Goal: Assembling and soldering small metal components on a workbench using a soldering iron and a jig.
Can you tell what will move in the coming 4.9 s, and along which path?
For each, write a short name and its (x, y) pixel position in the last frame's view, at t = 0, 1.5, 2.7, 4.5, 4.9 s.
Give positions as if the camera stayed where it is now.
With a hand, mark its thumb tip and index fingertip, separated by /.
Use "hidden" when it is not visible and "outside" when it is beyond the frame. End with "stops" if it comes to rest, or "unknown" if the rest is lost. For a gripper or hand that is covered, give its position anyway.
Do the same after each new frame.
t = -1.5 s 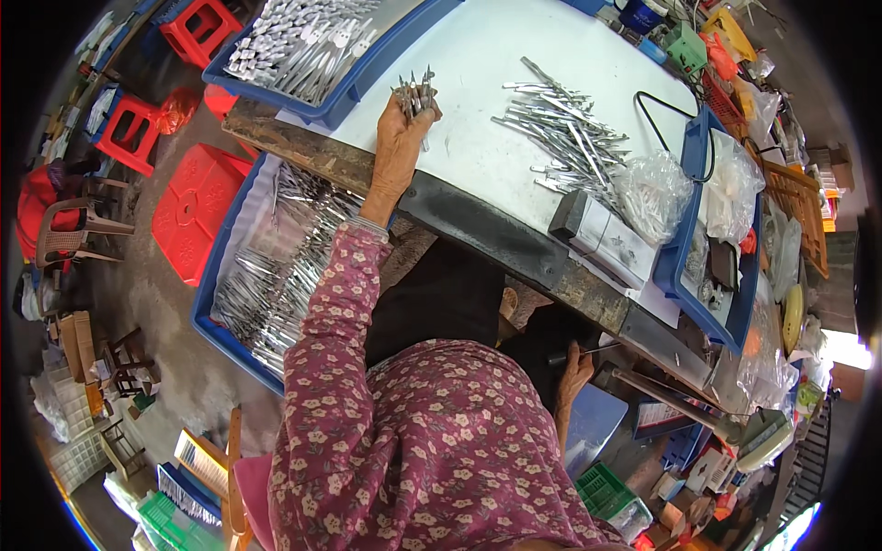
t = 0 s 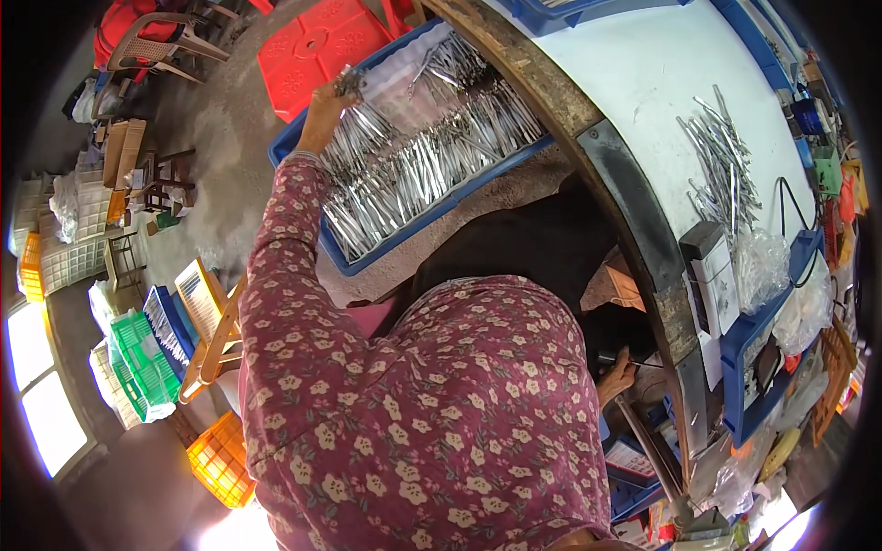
bundle of thin metal parts: (347, 85) (387, 129) hidden hidden hidden
left hand: (353, 95)/(360, 83) (387, 117)/(403, 104) (427, 79)/(428, 80) (404, 131)/(409, 125) (393, 131)/(398, 127)

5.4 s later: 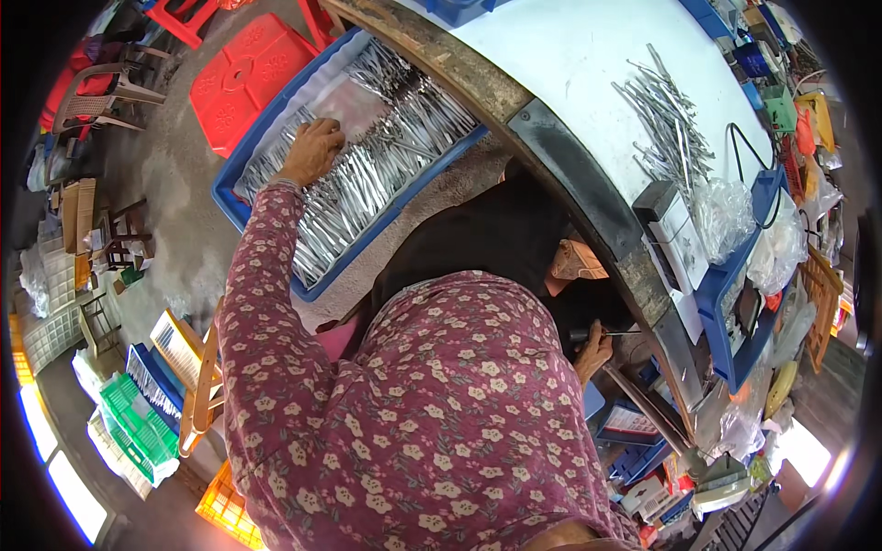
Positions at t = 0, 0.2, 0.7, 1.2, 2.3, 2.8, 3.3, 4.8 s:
black-handled screwdriver-like tool: (604, 333) (603, 333) (601, 335) (596, 334) (595, 332) (592, 367) (676, 352) (713, 215)
left hand: (334, 152)/(339, 144) (333, 150)/(340, 142) (401, 146)/(411, 138) (397, 147)/(408, 143) (569, 133)/(583, 130) (657, 134)/(678, 138) (644, 140)/(657, 142) (656, 156)/(663, 157)
right hand: (600, 323)/(591, 327) (600, 322)/(591, 327) (599, 323)/(591, 327) (591, 324)/(585, 327) (589, 324)/(583, 323) (588, 358)/(581, 354) (661, 350)/(662, 335) (705, 230)/(706, 233)

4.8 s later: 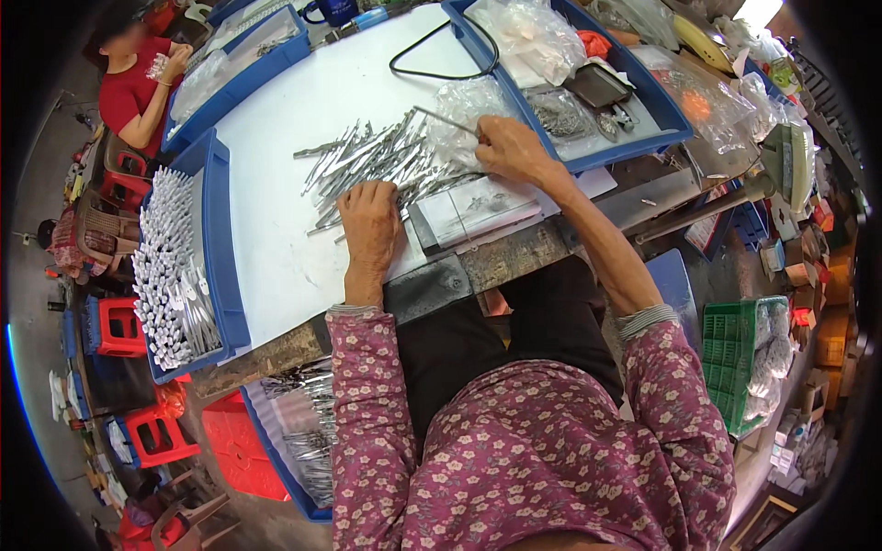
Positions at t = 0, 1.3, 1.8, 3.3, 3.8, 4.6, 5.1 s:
black-handled screwdriver-like tool: (469, 131) (488, 112) (499, 118) (482, 196) (523, 145) (495, 196) (478, 174)
slim silver metal part: hidden (406, 177) (429, 182) (450, 204) (466, 213) (460, 218) (458, 216)
left hand: (392, 195)/(392, 190) (392, 186)/(394, 177) (405, 190)/(410, 174) (441, 210)/(439, 183) (458, 217)/(454, 216) stops
right hand: (482, 146)/(489, 143) (471, 134)/(469, 126) (473, 137)/(479, 137) (497, 193)/(482, 192) (485, 175)/(479, 162) (473, 201)/(479, 181) (464, 199)/(478, 183)

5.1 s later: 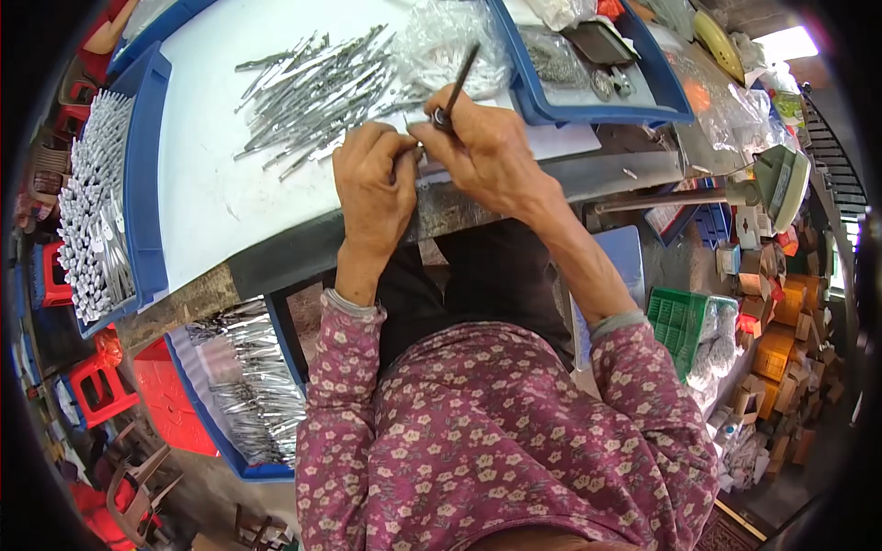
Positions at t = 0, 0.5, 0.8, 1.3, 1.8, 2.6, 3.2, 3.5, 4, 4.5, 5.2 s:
black-handled screwdriver-like tool: (452, 99) (516, 96) (587, 80) (437, 39) (427, 61) (432, 60) (436, 58) (463, 42) (479, 53) (506, 78) (469, 190)
slim silver metal part: (419, 145) (443, 138) (446, 135) (414, 129) (212, 184) (208, 193) stops
slim silver metal part: hidden hidden hidden hidden hidden hidden hidden (282, 133) (306, 136) (423, 131) (438, 149)
left hand: (418, 153)/(414, 152) (415, 148)/(414, 144) (419, 150)/(416, 142) (391, 148)/(388, 144) (215, 197)/(212, 197) (317, 139)/(314, 133) (302, 134)/(297, 127) (291, 130)/(292, 124) (290, 123)/(292, 119) (372, 125)/(377, 120) (410, 138)/(419, 133)
right hand: (429, 125)/(449, 110) (474, 112)/(491, 95) (535, 78)/(539, 80) (457, 54)/(452, 51) (451, 67)/(453, 66) (456, 71)/(459, 67) (460, 76)/(461, 66) (466, 70)/(468, 65) (461, 71)/(462, 74) (469, 124)/(468, 101) (486, 170)/(466, 153)

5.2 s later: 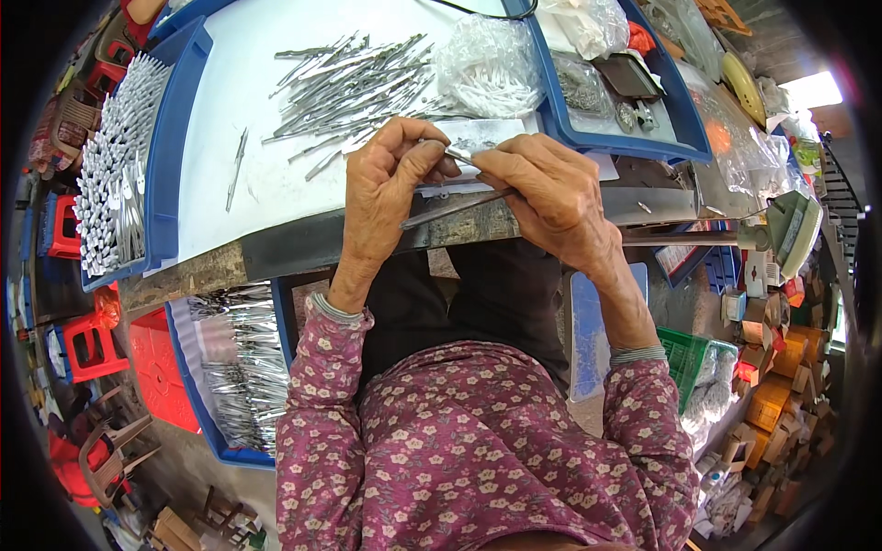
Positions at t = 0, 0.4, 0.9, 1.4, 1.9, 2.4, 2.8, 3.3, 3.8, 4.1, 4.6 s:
black-handled screwdriver-like tool: (485, 200) (492, 189) (531, 92) (510, 93) (576, 97) (601, 96) (480, 56) (460, 73) (462, 76) (468, 55) (527, 79)
slim silver metal part: (460, 157) (454, 159) (448, 152) (441, 154) (443, 156) (462, 152) (462, 146) (253, 166) (243, 148) (243, 154) (244, 167)
left hand: (435, 143)/(444, 140) (431, 144)/(439, 143) (427, 158)/(427, 151) (431, 160)/(430, 154) (431, 160)/(428, 157) (432, 158)/(432, 148) (435, 161)/(435, 152) (255, 177)/(253, 173) (268, 162)/(264, 146) (274, 144)/(276, 134) (276, 156)/(272, 148)
right hand: (504, 184)/(486, 163) (509, 180)/(482, 160) (485, 113)/(474, 98) (464, 114)/(482, 91) (510, 107)/(529, 96) (544, 98)/(556, 94) (499, 69)/(498, 67) (485, 82)/(487, 82) (493, 79)/(496, 73) (494, 72)/(493, 61) (499, 94)/(483, 81)

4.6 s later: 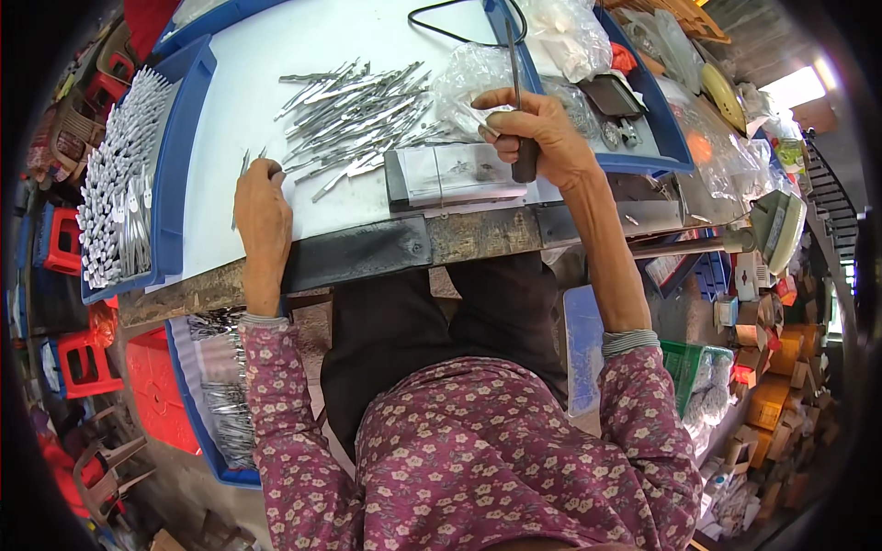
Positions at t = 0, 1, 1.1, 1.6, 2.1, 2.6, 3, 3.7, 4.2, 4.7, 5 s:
black-handled screwdriver-like tool: (518, 105) (481, 243) (482, 244) (482, 249) (488, 185) (493, 123) (562, 138) (556, 130) (482, 70) (459, 101) (463, 104)
slim silver metal part: (292, 168) (461, 191) (462, 191) (464, 199) (458, 173) (452, 178) (457, 178) (463, 177) (476, 171) (276, 181) (262, 180)
left hand: (281, 177)/(278, 170) (434, 183)/(439, 179) (435, 183)/(440, 178) (445, 186)/(446, 185) (435, 175)/(437, 170) (435, 181)/(434, 175) (436, 181)/(434, 174) (432, 182)/(430, 177) (450, 180)/(446, 173) (270, 196)/(267, 193) (257, 201)/(252, 194)
right hand: (493, 119)/(477, 107) (499, 222)/(486, 187) (498, 224)/(486, 189) (502, 230)/(488, 205) (504, 187)/(480, 171) (461, 140)/(453, 126) (467, 151)/(479, 132) (512, 139)/(524, 138) (499, 93)/(496, 88) (486, 113)/(483, 107) (484, 115)/(488, 109)

